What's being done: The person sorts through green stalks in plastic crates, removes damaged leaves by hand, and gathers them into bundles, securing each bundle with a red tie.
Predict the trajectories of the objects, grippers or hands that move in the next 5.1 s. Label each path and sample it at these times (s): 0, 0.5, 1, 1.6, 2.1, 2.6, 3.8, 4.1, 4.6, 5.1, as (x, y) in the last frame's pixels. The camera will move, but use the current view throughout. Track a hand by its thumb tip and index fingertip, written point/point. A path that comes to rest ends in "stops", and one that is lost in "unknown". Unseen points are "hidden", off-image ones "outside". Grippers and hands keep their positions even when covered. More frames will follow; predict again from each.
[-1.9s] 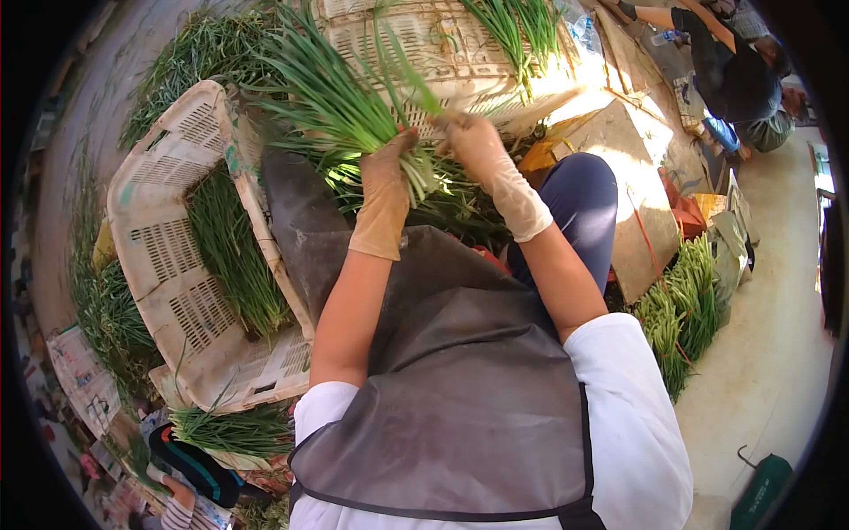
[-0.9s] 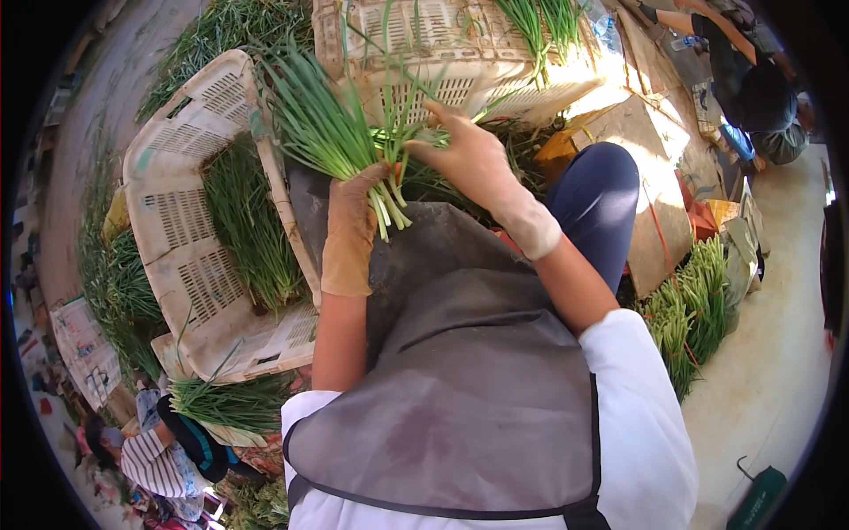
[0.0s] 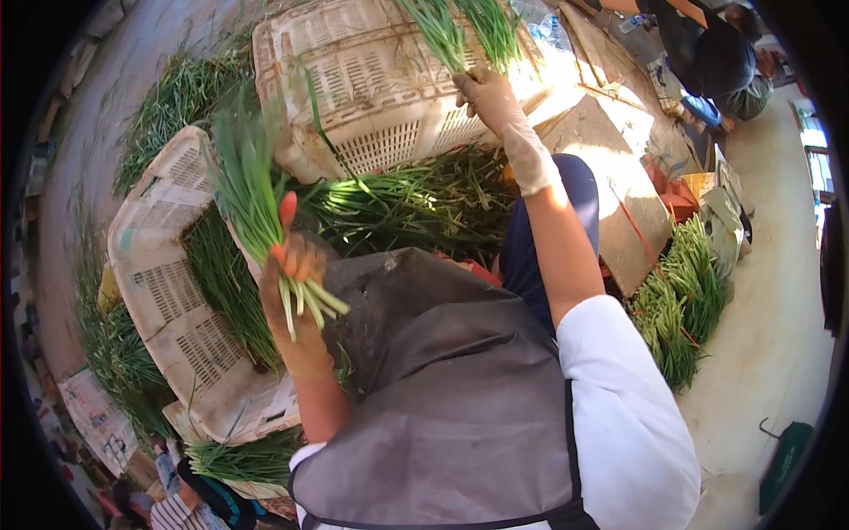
large bunch of green stalks: (259, 212) (297, 173) (312, 194) (292, 196) (297, 194) (304, 202) (240, 216) (296, 205) (264, 161) (320, 189)
handful of loose green stalks: (438, 29) (405, 77) (410, 83) stops
left hand: (276, 248)/(295, 202) (330, 186)/(338, 175) (359, 211)/(366, 205) (334, 209)/(342, 208) (331, 202)/(342, 200) (349, 212)/(356, 210) (260, 217)/(266, 205) (332, 214)/(336, 204) (330, 180)/(339, 170) (367, 208)/(370, 206)
right hand: (455, 75)/(456, 89) (441, 132)/(430, 149) (384, 246)/(389, 255) (389, 205)/(396, 187) (387, 214)/(393, 221) (364, 166)/(362, 169) (459, 218)/(471, 213) (368, 242)/(371, 234) (406, 121)/(398, 134) (397, 212)/(396, 223)

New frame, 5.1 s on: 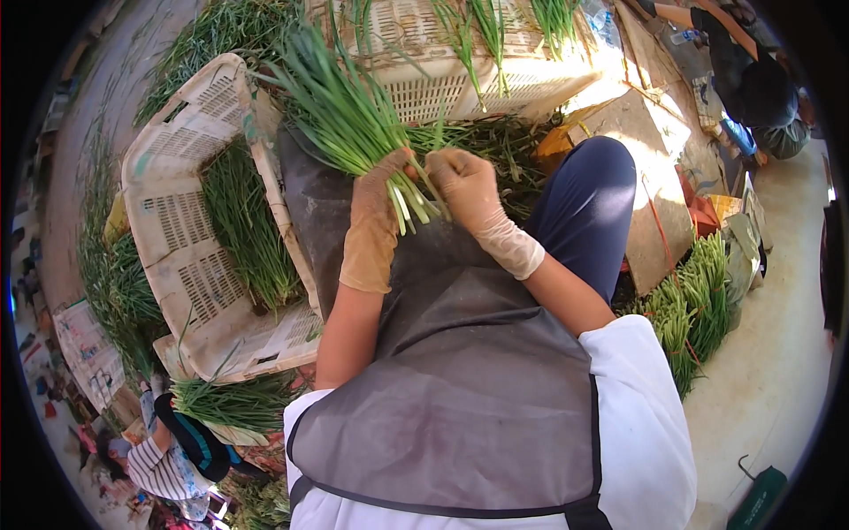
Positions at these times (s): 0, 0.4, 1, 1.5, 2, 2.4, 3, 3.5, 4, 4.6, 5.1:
large bunch of green stalks: (356, 126) (339, 131) (350, 151) (311, 142) (280, 174) (363, 78) (319, 119) (353, 131) (318, 153) (262, 200) (141, 69)
left hand: (402, 150)/(404, 150) (379, 149)/(387, 149) (386, 178)/(393, 174) (341, 163)/(351, 157) (267, 255)/(299, 226) (416, 100)/(416, 103) (355, 127)/(361, 124) (408, 156)/(404, 152) (358, 175)/(360, 166) (273, 262)/(273, 244) (163, 85)/(180, 68)
right hand: (432, 159)/(429, 171) (408, 173)/(408, 174) (412, 164)/(413, 169) (491, 159)/(486, 173) (471, 64)/(487, 68) (445, 127)/(442, 141) (515, 126)/(504, 143) (425, 158)/(431, 159) (477, 152)/(478, 152) (649, 22)/(634, 9) (492, 104)/(512, 88)

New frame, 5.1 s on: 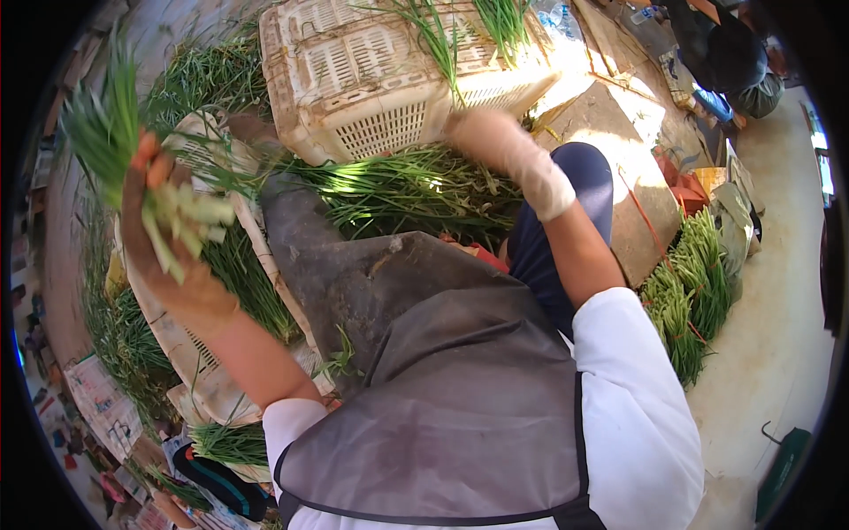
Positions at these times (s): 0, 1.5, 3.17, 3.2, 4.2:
large bunch of green stalks: (117, 148) (342, 158) (327, 155) (325, 155) (287, 177)
handful of loose green stalks: (435, 40) (399, 103) hidden hidden hidden
left hand: (139, 162)/(152, 142) (388, 176)/(395, 172) (370, 169)/(376, 167) (368, 168)/(375, 166) (329, 193)/(332, 185)
right hand: (455, 126)/(474, 105) (408, 166)/(411, 175) (398, 187)/(390, 184) (400, 190)/(393, 188) (387, 183)/(390, 179)

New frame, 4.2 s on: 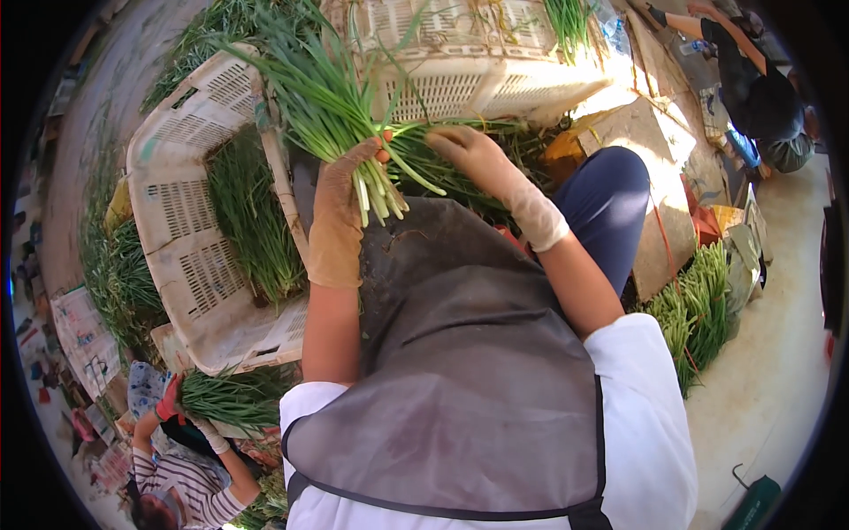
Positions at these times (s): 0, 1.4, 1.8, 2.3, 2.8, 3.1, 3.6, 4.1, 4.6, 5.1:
large bunch of green stalks: (329, 117) (339, 134) (323, 87) outside (435, 57) (435, 58) (419, 57) (430, 68) (429, 47) outside
left hand: (371, 141)/(374, 135) (392, 164)/(375, 157) (362, 99)/(355, 94) outside (463, 103)/(473, 105) (451, 87)/(465, 88) (446, 93)/(452, 94) (468, 122)/(462, 111) (336, 41)/(343, 36) outside
right hand: (432, 143)/(433, 142) (511, 68)/(501, 72) (433, 167)/(425, 175) (449, 35)/(444, 0) (467, 125)/(472, 126) (482, 106)/(482, 113) (464, 95)/(472, 109) (438, 126)/(460, 98) (525, 67)/(499, 16) unknown

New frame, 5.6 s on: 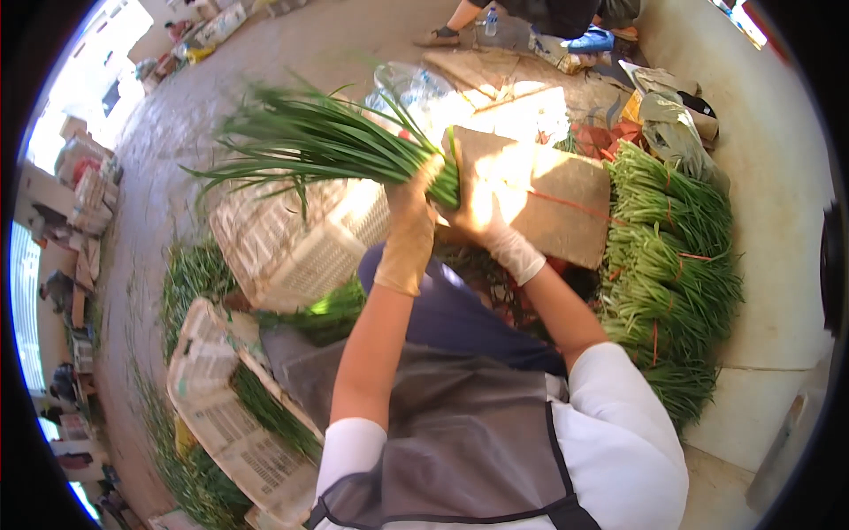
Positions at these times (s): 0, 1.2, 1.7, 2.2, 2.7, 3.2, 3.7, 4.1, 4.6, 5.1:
large bunch of green stalks: (358, 148) (551, 188) stops
handful of loose green stalks: (278, 191) (278, 191) (308, 132) (249, 224) (261, 236) (280, 233) stops
thin bunch of green stalks: hidden hidden hidden hidden (274, 245) (284, 262) (277, 275) (238, 326) (283, 300) (281, 314)
left hand: (441, 163)/(416, 141) (359, 157)/(367, 156) (308, 303)/(315, 296) (299, 308)/(307, 301) (294, 265)/(300, 264) (299, 288)/(310, 284) (294, 290)/(301, 288) (240, 329)/(246, 318) (300, 302)/(305, 300) (299, 313)/(306, 311)
right hand: (441, 202)/(459, 149) (528, 222)/(562, 210) (350, 165)/(371, 150) (306, 241)/(309, 244) (313, 246)/(318, 252) (310, 278)/(320, 276) (304, 292)/(311, 291) (324, 292)/(337, 285) (306, 293)/(318, 292) (305, 307)/(314, 319)

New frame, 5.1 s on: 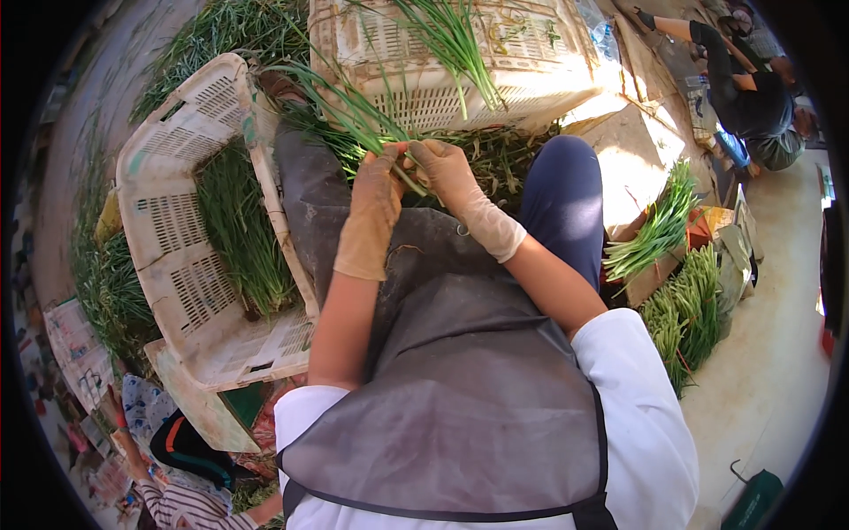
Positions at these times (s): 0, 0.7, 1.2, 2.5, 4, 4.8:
handful of loose green stalks: (452, 42) (452, 42) (452, 42) (424, 61) (425, 85) (409, 110)
thin bunch of green stalks: (365, 126) (234, 161) (352, 123) (261, 91) (361, 138) (357, 135)
left hand: (388, 141)/(396, 143) (263, 163)/(276, 152) (372, 155)/(375, 152) (273, 99)/(290, 87) (402, 148)/(407, 146) (396, 146)/(396, 152)
right hand: (410, 143)/(407, 163) (368, 136)/(372, 139) (387, 112)/(401, 109) (436, 123)/(456, 110) (443, 140)/(434, 150) (430, 149)/(428, 156)

